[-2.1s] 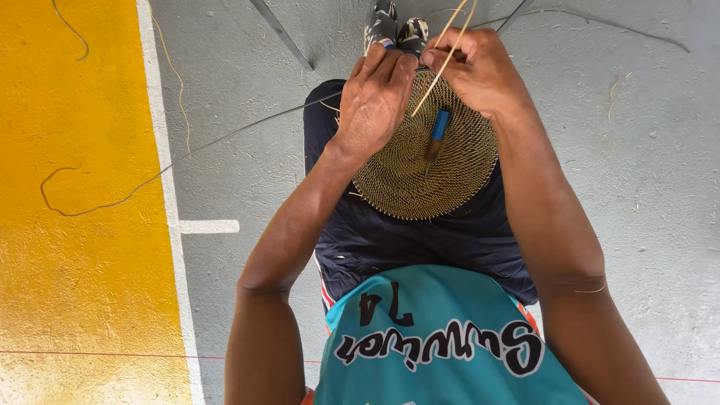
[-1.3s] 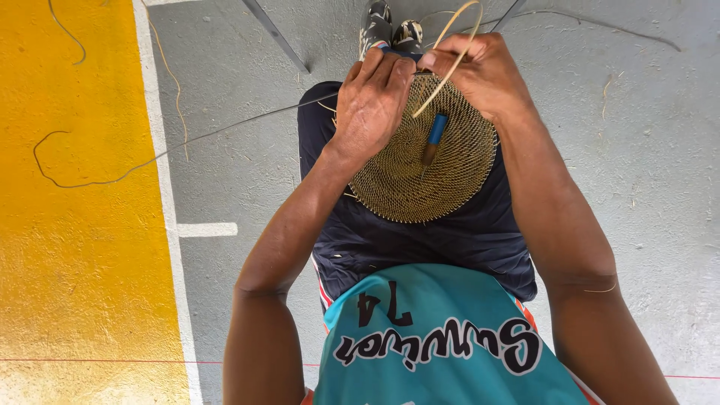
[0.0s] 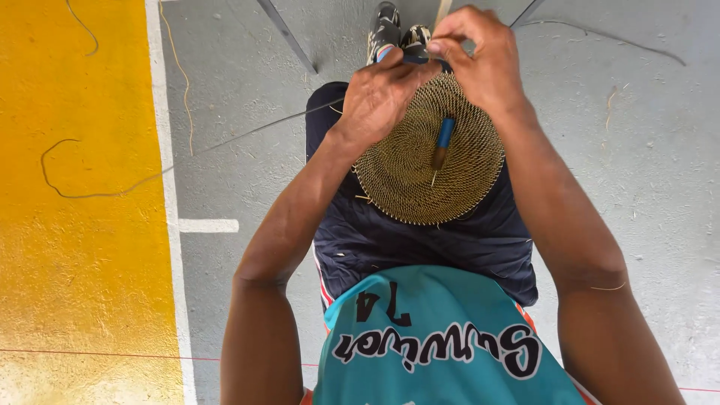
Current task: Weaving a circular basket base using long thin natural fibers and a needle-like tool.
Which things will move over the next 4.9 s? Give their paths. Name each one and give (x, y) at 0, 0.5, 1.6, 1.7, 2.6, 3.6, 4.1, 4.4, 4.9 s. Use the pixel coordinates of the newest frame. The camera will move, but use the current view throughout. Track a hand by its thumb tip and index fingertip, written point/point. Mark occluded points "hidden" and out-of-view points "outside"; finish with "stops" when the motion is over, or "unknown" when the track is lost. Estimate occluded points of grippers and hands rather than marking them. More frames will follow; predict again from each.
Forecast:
round woven basket base: (429, 149) (429, 145) (429, 142) (428, 140) (421, 145) (418, 145) (418, 150) (419, 147) (411, 150)
pale weaving fiber strip: (444, 11) (424, 18) (429, 68) (424, 69) (468, 40) (468, 41) (468, 41) (439, 34) (450, 39)
long dark fiber strand: (174, 166) (179, 180) (186, 184) (183, 181) (175, 181) (162, 164) (153, 155) (180, 201) (177, 232)
left hand: (414, 80)/(434, 61) (413, 70)/(425, 50) (408, 70)/(419, 32) (404, 70)/(414, 31) (399, 74)/(409, 31) (404, 71)/(412, 23) (406, 83)/(385, 54) (391, 99)/(368, 101) (398, 85)/(370, 80)
right hand: (429, 55)/(436, 48) (431, 79)/(430, 73) (463, 26)/(460, 8) (440, 39)/(438, 29) (420, 53)/(426, 54) (417, 61)/(420, 58) (429, 80)/(438, 74) (426, 73)/(438, 70) (431, 80)/(433, 72)

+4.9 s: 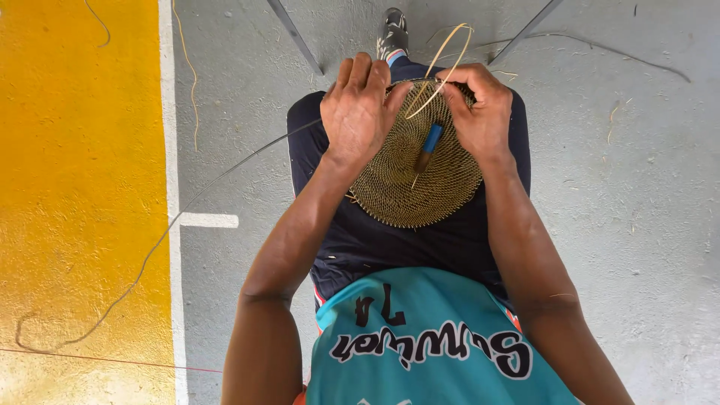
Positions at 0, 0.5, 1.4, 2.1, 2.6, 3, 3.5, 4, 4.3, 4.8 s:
pale weaving fiber strip: (465, 45) (465, 38) (457, 26) (440, 29) (457, 56) (455, 148) (488, 94) (498, 63) (502, 53) (502, 48)
long dark fiber strand: (174, 219) (178, 174) (166, 147) (174, 147) (179, 157) (178, 149) (170, 147) stops
left hand: (410, 87)/(382, 79) (409, 80)/(412, 75) (417, 82)/(435, 67) (430, 79)/(435, 70) (423, 85)/(437, 74) (424, 81)/(422, 75) (412, 79)/(418, 70) stops
right hand: (442, 84)/(445, 76) (439, 83)/(444, 79) (444, 59)/(449, 58) (437, 91)/(441, 86) (417, 141)/(408, 137) (464, 108)/(491, 83) (453, 49)/(455, 49) (451, 59)/(454, 62) (448, 62)/(447, 69) (443, 72)/(443, 75)

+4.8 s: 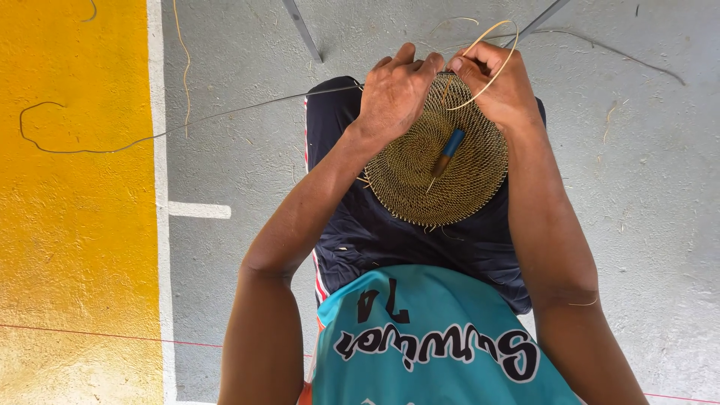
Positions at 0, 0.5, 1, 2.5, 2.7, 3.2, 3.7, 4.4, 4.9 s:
pale weaving fiber strip: (515, 39) (503, 39) (515, 45) (462, 12) (456, 14) (434, 169) (449, 73) (486, 61) (475, 49)
long dark fiber strand: (169, 130) (174, 128) (176, 128) (180, 150) (178, 154) (197, 157) (193, 153) stops
left hand: (424, 73)/(432, 59) (428, 75)/(434, 63) (429, 76)/(432, 65) (431, 69)/(449, 53) (424, 69)/(444, 52) (425, 72)/(445, 60) (432, 67)/(437, 49) (434, 70)/(439, 60) (435, 73)/(440, 63)
right hand: (454, 62)/(454, 65) (450, 66)/(453, 64) (451, 69)/(454, 66) (450, 78)/(453, 79) (428, 131)/(438, 131) (378, 248)/(379, 231) (465, 43)/(469, 35) (463, 44)/(464, 48) (446, 65)/(455, 68)

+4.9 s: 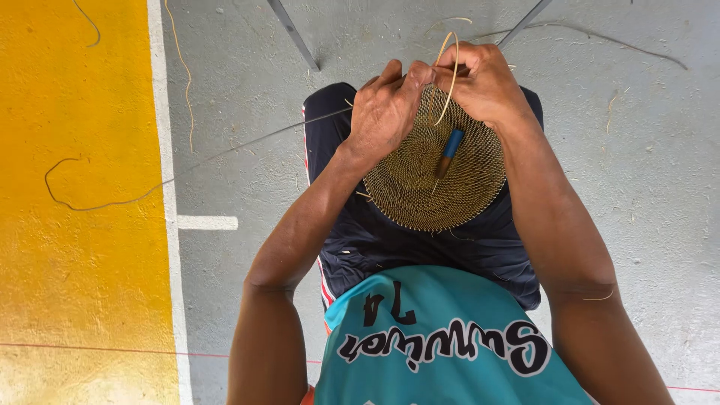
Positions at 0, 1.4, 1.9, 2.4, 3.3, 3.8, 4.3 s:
round woven basket base: (434, 156) (436, 193) (441, 199) stops
pale weaving fiber strip: (456, 56) (388, 166) (384, 182) (383, 170) (464, 123) (464, 134) (464, 127)
long dark fiber strand: (180, 175) (160, 183) (166, 189) stops
left hand: (418, 82)/(421, 73) (425, 104)/(422, 103) (389, 91)/(395, 105) (396, 81)/(406, 100) (443, 130)/(449, 151) (445, 137)/(452, 158) (436, 136)/(441, 156)
right hand: (429, 74)/(438, 76) (441, 108)/(446, 101) unknown

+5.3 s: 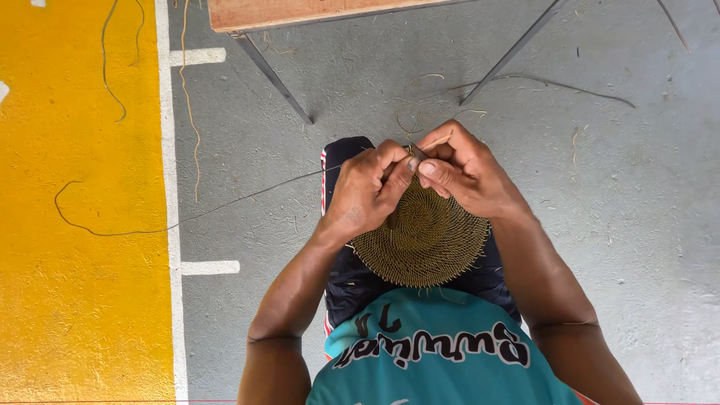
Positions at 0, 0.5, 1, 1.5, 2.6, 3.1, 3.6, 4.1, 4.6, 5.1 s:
round woven basket base: (421, 218) (421, 218) (421, 218) (421, 218) (418, 217) (412, 198) (404, 185) (415, 186) stops
blue-handled awl: (396, 209) (396, 209) (396, 209) (396, 209) (396, 209) (386, 185) (464, 181) (474, 107) (468, 91) (453, 88)
pale weaving fiber strip: (409, 152) (426, 154) (402, 147) (402, 154) (415, 214) stops
long dark fiber strand: (180, 222) (180, 222) (180, 222) (180, 222) (169, 209) (170, 202) (197, 184) (193, 160) (221, 155) (206, 171)
small metal blade: (416, 153) (432, 161) (462, 112) (424, 132) hidden hidden hidden hidden hidden hidden
left hand: (413, 165)/(408, 168) (415, 166)/(409, 171) (393, 161)/(385, 169) (403, 164)/(393, 162) (381, 178)/(366, 150) (387, 147)/(380, 132) (390, 133)/(383, 123) (415, 142)/(407, 131) (415, 143)/(410, 132) (412, 149)/(414, 137)
right hand: (427, 167)/(419, 150) (443, 166)/(435, 141) (475, 109)/(480, 84) (421, 145)/(424, 126) unknown

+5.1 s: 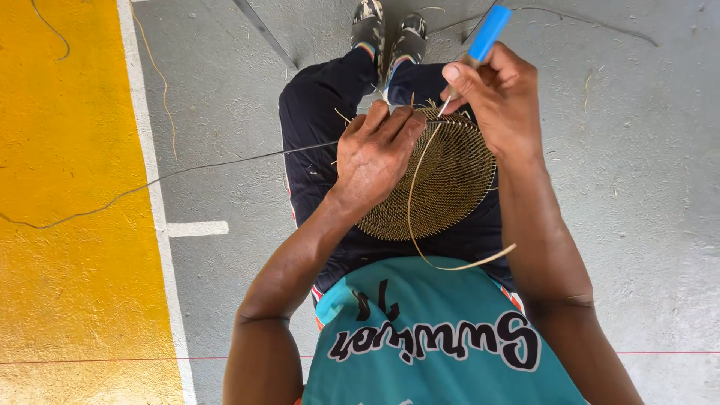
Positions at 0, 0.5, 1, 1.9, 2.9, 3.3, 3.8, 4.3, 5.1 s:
round woven basket base: (425, 173) (424, 173) (425, 174) (408, 169) (410, 179) (411, 180) (409, 178) (418, 172) (417, 178)
blue-handled awl: (476, 54) (486, 53) (471, 56) (401, 207) stops
pale weaving fiber strip: (420, 250) (420, 250) (420, 250) (431, 216) (423, 130) (453, 134) (499, 140) (567, 126) (488, 119)
long dark fiber strand: (158, 180) (158, 160) (156, 168) (138, 162) (159, 279) (161, 235) (146, 207) (153, 232) (156, 208)
left hand: (418, 131)/(421, 118) (415, 127)/(418, 111) (417, 127)/(420, 111) (405, 91)/(393, 86) (400, 121)/(374, 116) (408, 132)/(380, 120) (408, 109)/(402, 101) stops
right hand: (450, 69)/(460, 72) (465, 61)/(465, 69) (448, 67)/(455, 74) (455, 101)/(465, 95) (431, 108)/(446, 105) (426, 113)/(451, 109) (438, 108)/(443, 102) (613, 55)/(611, 47) (438, 83)/(440, 86)

